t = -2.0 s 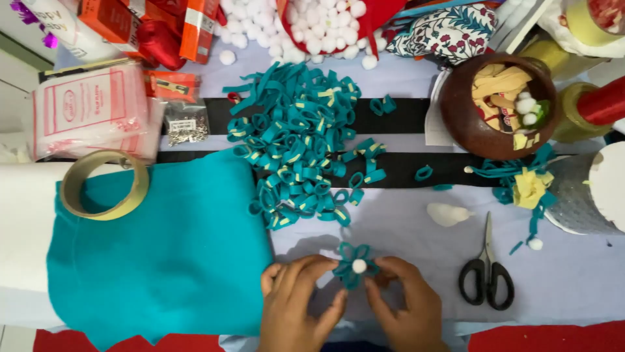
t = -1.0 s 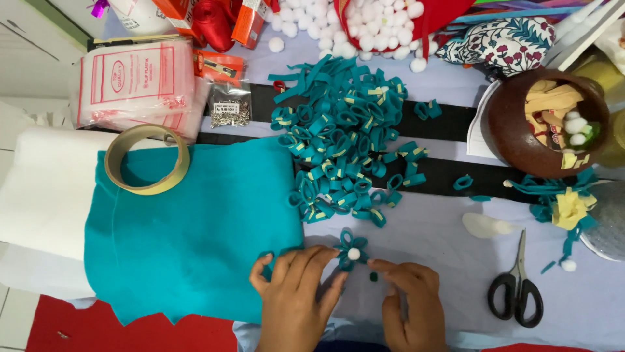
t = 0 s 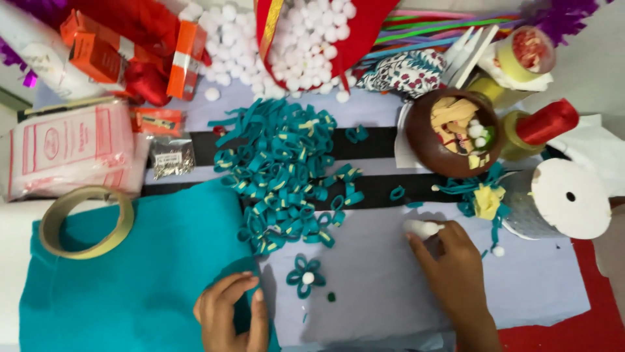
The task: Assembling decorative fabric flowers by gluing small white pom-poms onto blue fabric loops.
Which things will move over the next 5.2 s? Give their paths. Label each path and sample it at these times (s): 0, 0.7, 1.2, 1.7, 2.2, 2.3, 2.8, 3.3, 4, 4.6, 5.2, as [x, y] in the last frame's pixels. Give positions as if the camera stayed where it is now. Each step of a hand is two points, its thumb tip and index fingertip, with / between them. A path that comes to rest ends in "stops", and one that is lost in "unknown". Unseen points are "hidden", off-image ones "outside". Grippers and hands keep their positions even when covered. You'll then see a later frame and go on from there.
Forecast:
small white glue bottle: [422, 229] [457, 213] [455, 214] [461, 213] stops
teal fabric loop: hidden hidden hidden hidden hidden hidden hidden [355, 197] [337, 274] [350, 283] [404, 316]
teal fabric loop: hidden hidden hidden hidden hidden hidden hidden [355, 185] [368, 258] [387, 280] [392, 272]
left hand: [259, 290]/[255, 279] [260, 291]/[258, 282] [266, 292]/[263, 281] [268, 289]/[266, 278] [269, 289]/[269, 278] [271, 288]/[270, 278] [271, 289]/[271, 277] [273, 288]/[271, 278] [342, 275]/[340, 265] [357, 293]/[347, 272] [414, 312]/[405, 324]
right hand: [412, 238]/[424, 229] [451, 221]/[475, 242] [446, 228]/[468, 236] [453, 266]/[453, 261] [365, 225]/[362, 236] [363, 214]/[357, 221] [335, 190]/[335, 177] [361, 189]/[352, 181] [373, 247]/[359, 234] [395, 288]/[403, 278] [412, 329]/[410, 308]

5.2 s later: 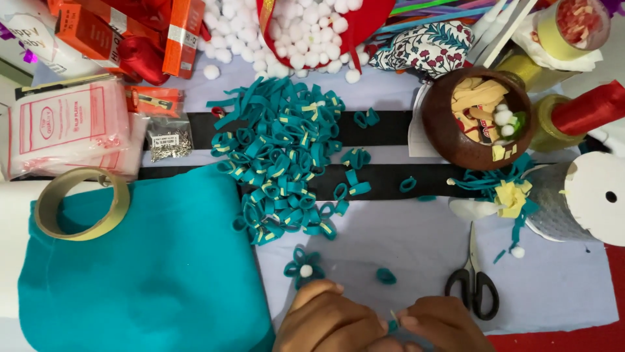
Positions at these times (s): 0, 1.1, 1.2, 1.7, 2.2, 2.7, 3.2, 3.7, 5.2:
teal fabric loop: [393, 326] [391, 330] [389, 328] [387, 315] [388, 311] [366, 278] [364, 276] hidden [362, 290]
teal fabric loop: [386, 277] [386, 277] [386, 277] [386, 277] [386, 277] [386, 277] [381, 271] [382, 269] [365, 272]
left hand: [400, 328]/[390, 339] [391, 330]/[382, 322] [382, 324]/[376, 320] [367, 317]/[369, 291] [370, 324]/[378, 289] [345, 288]/[350, 273] [359, 292]/[366, 284] [369, 285]/[365, 287] [356, 299]/[354, 283]
right hand: [403, 336]/[404, 313] [411, 338]/[405, 318] [411, 335]/[408, 307] [397, 320]/[402, 312] [395, 318]/[404, 316] [376, 298]/[385, 292] [393, 294]/[393, 283] [393, 289]/[391, 273] [382, 295]/[375, 283]

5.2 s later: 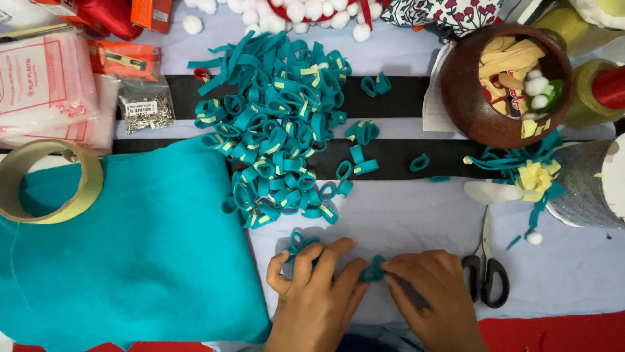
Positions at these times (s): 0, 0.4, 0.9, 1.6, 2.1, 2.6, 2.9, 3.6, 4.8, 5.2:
teal fabric loop: [368, 275] [369, 276] [372, 277] [375, 256] [382, 264] [377, 270] [375, 262] [369, 243] stops
teal fabric loop: [378, 264] [379, 265] [381, 265] [390, 257] [393, 256] [398, 243] [404, 252] [404, 284] [403, 294] [409, 280]
left hand: [361, 284]/[359, 267] [368, 285]/[358, 268] [376, 287]/[360, 272] [361, 279]/[350, 268] [378, 273]/[378, 258] [374, 277]/[377, 263] [381, 272]/[377, 251] [398, 286]/[393, 288] [392, 299]/[390, 287] [389, 294]/[381, 287]
right hand: [389, 280]/[382, 267] [396, 280]/[391, 269] [395, 280]/[393, 268] [401, 275]/[395, 267] [406, 273]/[401, 264] [406, 256]/[403, 245] [415, 262]/[411, 251] [413, 291]/[409, 283] [404, 304]/[397, 289] [414, 286]/[409, 281]

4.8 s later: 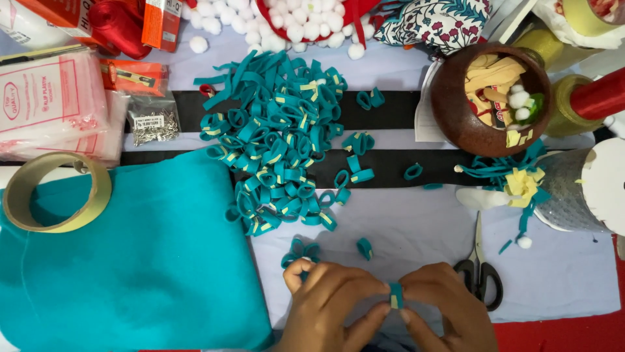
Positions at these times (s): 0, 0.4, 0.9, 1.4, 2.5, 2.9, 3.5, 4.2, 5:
teal fabric loop: [364, 248] [364, 248] [373, 241] hidden [372, 247] [371, 249] [371, 242] [347, 244] [352, 261]
teal fabric loop: [395, 295] [402, 283] [387, 242] [395, 236] [378, 237] stops
left hand: [387, 302]/[384, 290] [384, 298]/[376, 291] [362, 254]/[367, 240] [360, 251]/[369, 256] [367, 251]/[367, 240] [365, 251]/[365, 243] [365, 250]/[367, 235] [344, 250]/[341, 241] [306, 254]/[303, 240]
right hand: [399, 307]/[391, 293] [408, 290]/[403, 286] [396, 257]/[396, 247] [402, 250]/[400, 242] [382, 252]/[385, 244] [402, 254]/[391, 241] [390, 252]/[381, 243] [392, 250]/[385, 237] [359, 213]/[357, 206]

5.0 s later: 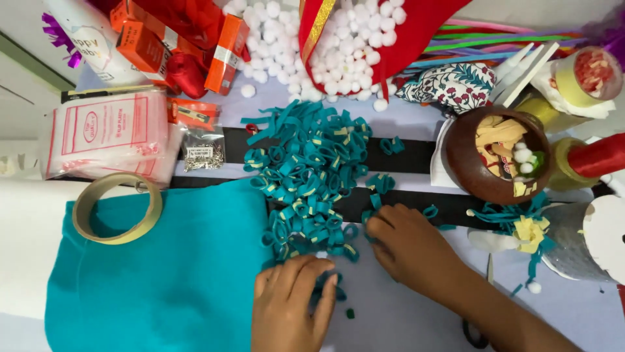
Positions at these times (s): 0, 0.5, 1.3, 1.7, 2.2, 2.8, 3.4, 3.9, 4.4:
teal fabric loop: [378, 287] [384, 297] [403, 321] [399, 324] [398, 324] [398, 294] [393, 284] [389, 275] [390, 274]
left hand: [334, 278]/[331, 266] [382, 309]/[372, 289] [400, 319]/[391, 320] [405, 324]/[391, 313] [395, 338]/[392, 309] [376, 297]/[383, 295] [376, 293]/[381, 279] [387, 276]/[384, 273] [376, 279]/[385, 268]
right hand: [377, 245]/[376, 239] [388, 312]/[383, 294] [411, 326]/[410, 301] [407, 332]/[405, 307] [410, 329]/[402, 334] [423, 307]/[406, 295] [405, 287]/[393, 272] [405, 291]/[400, 279] [401, 288]/[398, 279]

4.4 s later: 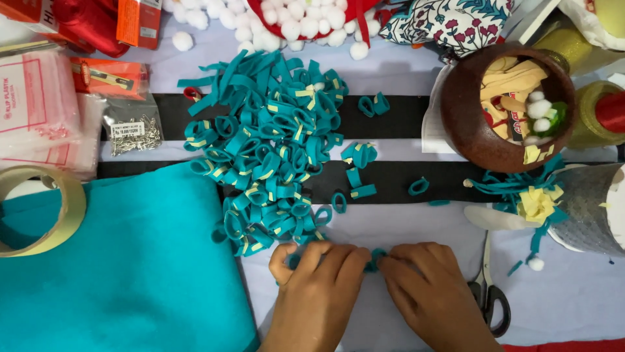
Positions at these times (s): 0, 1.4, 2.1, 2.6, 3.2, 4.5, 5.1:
small white glue bottle: [492, 217] [494, 221] [468, 314] [473, 310] [488, 325] [494, 333] [502, 333]
teal fabric loop: [370, 265] [380, 320] [389, 321] [398, 319] [400, 320] [401, 325] [402, 329]
left hand: [354, 272]/[365, 258] [371, 315]/[376, 315] [379, 315]/[374, 325] [385, 313]/[379, 328] [390, 320]/[386, 329] [390, 326]/[384, 337] [389, 328]/[385, 342]
right hand: [384, 277]/[381, 267] [489, 233]/[503, 229] [480, 312]/[461, 291] [489, 300]/[466, 293] [496, 317]/[480, 298] [502, 331]/[489, 302] [512, 332]/[497, 300]

